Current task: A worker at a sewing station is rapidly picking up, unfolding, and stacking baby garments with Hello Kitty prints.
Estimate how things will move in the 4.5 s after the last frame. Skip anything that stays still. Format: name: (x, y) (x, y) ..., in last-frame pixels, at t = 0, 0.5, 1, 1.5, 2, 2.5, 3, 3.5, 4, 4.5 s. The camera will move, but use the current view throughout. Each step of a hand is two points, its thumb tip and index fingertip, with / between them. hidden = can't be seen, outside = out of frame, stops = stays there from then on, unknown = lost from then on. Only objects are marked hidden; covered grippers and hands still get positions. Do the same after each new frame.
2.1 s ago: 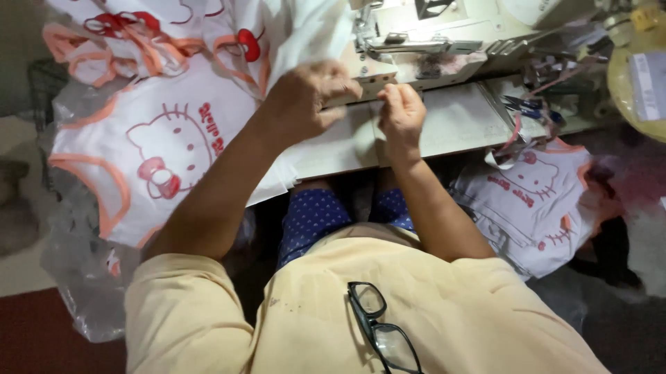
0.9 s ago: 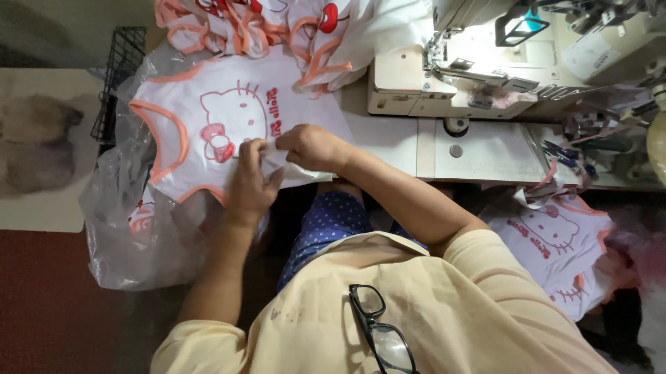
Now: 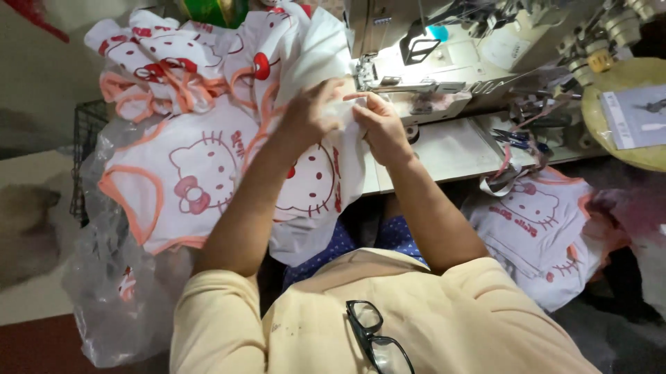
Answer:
white Hello Kitty baby top with peach trim: (312, 179) (313, 171) (307, 169) (307, 154) (316, 130) (329, 119) (322, 123) (323, 116) (323, 111) (320, 94)
left hand: (335, 125)/(337, 83) (340, 104)/(359, 101) (359, 112)/(359, 101) (370, 114)/(361, 86) (354, 101)/(352, 76) (335, 84)/(337, 60) (316, 199)/(334, 187) (320, 185)/(338, 172) (319, 184)/(331, 160) (313, 147)/(324, 127)
right hand: (354, 109)/(349, 98) (369, 119)/(367, 116) (366, 131)/(360, 139) (373, 116)/(365, 125) (369, 117)/(367, 127) stops

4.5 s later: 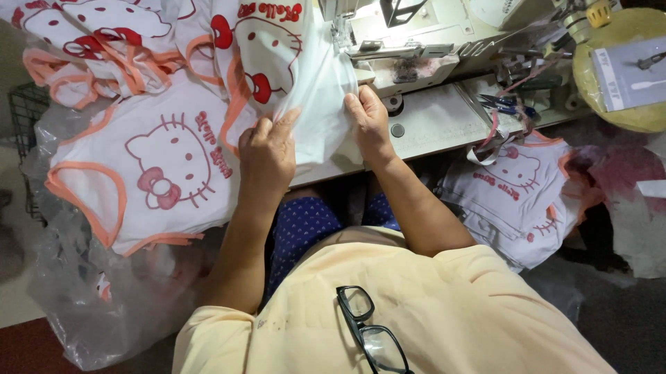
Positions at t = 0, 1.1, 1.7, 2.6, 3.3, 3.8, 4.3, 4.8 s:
white Hello Kitty baby top with peach trim: (289, 68) (280, 60) (214, 60) (213, 41) stops
white Hello Kitty baby top with peach trim: (166, 161) (166, 161) (166, 161) (153, 181) (279, 234) (299, 166) (305, 158) (306, 153)
left hand: (287, 132)/(296, 107) (261, 58)/(257, 34) (210, 83)/(215, 68) (247, 194)/(241, 189) (194, 185)/(209, 184) (330, 81)/(336, 55) (325, 71)/(346, 67) (325, 71)/(348, 68)
right hand: (352, 94)/(349, 105) (353, 95)/(352, 115) (335, 124)/(335, 134) (258, 187)/(237, 172) (382, 131)/(374, 133) (347, 81)/(347, 67) (362, 85)/(355, 96) (367, 89)/(362, 86)

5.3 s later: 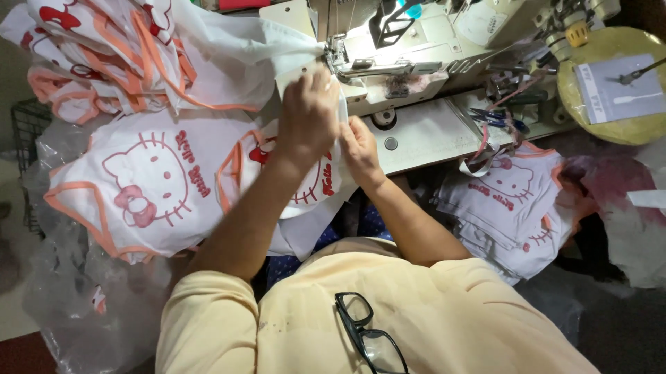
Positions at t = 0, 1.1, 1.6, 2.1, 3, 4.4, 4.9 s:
white Hello Kitty baby top with peach trim: (286, 168) (293, 135) (293, 110) (291, 101) (291, 86) (264, 35) (264, 35)
left hand: (326, 98)/(329, 91) (255, 150)/(263, 132) (238, 103)/(254, 78) (297, 186)/(308, 172) (283, 132)/(288, 106) (243, 159)/(246, 162) (229, 212)/(222, 215)
right hand: (343, 122)/(343, 133) (345, 115)/(341, 126) (345, 116)/(348, 129) (348, 111)/(344, 122) (348, 109)/(344, 120) (347, 126)/(345, 139) (239, 192)/(214, 185)

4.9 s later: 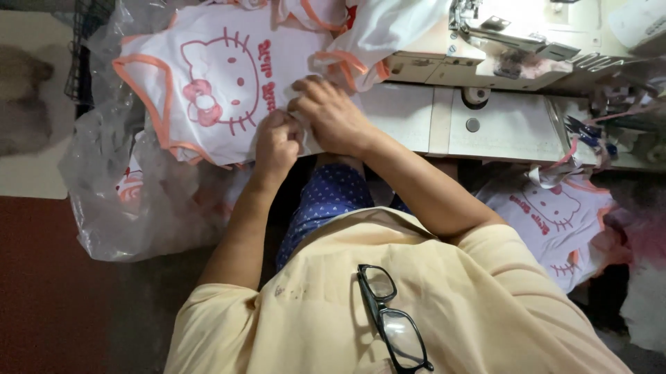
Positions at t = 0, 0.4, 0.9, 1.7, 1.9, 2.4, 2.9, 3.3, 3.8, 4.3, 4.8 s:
white Hello Kitty baby top with peach trim: (224, 81) (283, 118) (375, 127) (393, 124) (384, 121) (396, 109) (392, 76) (403, 52) (424, 31) (408, 37) (420, 23)
left hand: (296, 140)/(289, 140) (192, 145)/(195, 134) (367, 58)/(381, 25) (447, 27)/(463, 38) (455, 54)/(455, 48) (450, 64)/(453, 33) (343, 68)/(358, 58) (349, 23)/(366, 9) (382, 42)/(394, 21) (372, 138)/(394, 125) (387, 108)/(411, 87)
right hand: (311, 122)/(293, 106) (379, 125)/(377, 105) (446, 57)/(445, 42) (455, 67)/(445, 76) (443, 77)/(431, 86) (455, 65)/(442, 80) (447, 72)/(437, 84) (451, 72)/(440, 83) (456, 66)/(448, 83) (450, 70)/(441, 83) (449, 71)/(440, 83)

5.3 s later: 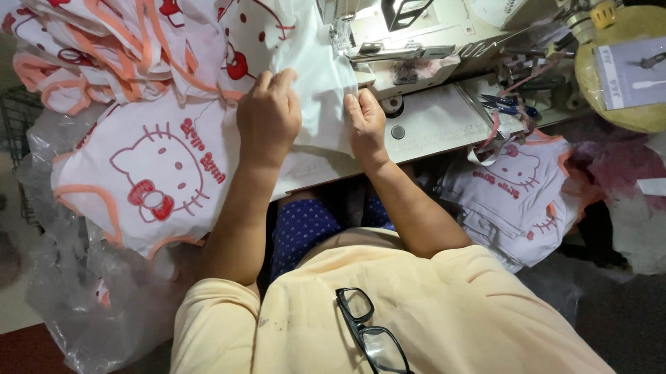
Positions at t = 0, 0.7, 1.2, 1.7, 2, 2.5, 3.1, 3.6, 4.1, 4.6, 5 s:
white Hello Kitty baby top with peach trim: (283, 57) (266, 45) (254, 41) (125, 69) (170, 26) stops
white Hello Kitty baby top with peach trim: (156, 171) (156, 171) (156, 171) (156, 171) (156, 171) (144, 184) (182, 255) (272, 168) (287, 158) (298, 160) (288, 145)
left hand: (283, 87)/(293, 75) (340, 87)/(345, 66) (257, 71)/(259, 44) (87, 55)/(77, 46) (247, 197)/(242, 190) (199, 198)/(194, 192) (93, 303)/(122, 280) (255, 103)/(255, 85) (320, 79)/(325, 70) (331, 68)/(338, 72) (354, 96)/(346, 60)
right hand: (350, 96)/(350, 110) (350, 91)/(352, 114) (344, 118)/(345, 130) (339, 119)/(339, 130) (314, 131)/(314, 134) (212, 208)/(185, 186) (314, 160)/(304, 132) (331, 81)/(339, 94) (351, 98)/(350, 93) (353, 99)/(352, 114) (353, 108)/(347, 114)

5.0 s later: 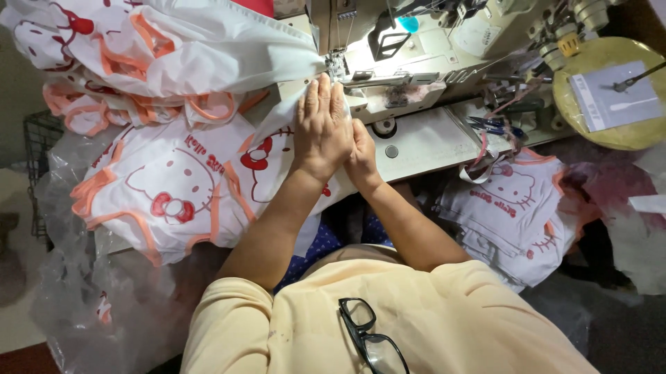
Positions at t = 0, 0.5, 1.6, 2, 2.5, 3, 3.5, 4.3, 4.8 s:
white Hello Kitty baby top with peach trim: (283, 161) (297, 153) (292, 116) (295, 107) (301, 108) (305, 113) (306, 108) (294, 91) (280, 82)
left hand: (345, 117)/(337, 86) (279, 162)/(281, 155) (292, 212)/(292, 211) (307, 185)/(310, 178) (294, 173)/(312, 170) (298, 195)/(311, 184) (295, 188)/(310, 165) (342, 131)/(347, 105) (276, 89)/(282, 85)
right hand: (345, 128)/(340, 134) (347, 118)/(343, 129) (348, 115)/(343, 126) (349, 116)/(344, 129) (350, 116)/(345, 124) (361, 135)/(363, 126) (352, 124)/(348, 132) (347, 113)/(347, 129) (347, 120)/(347, 136)

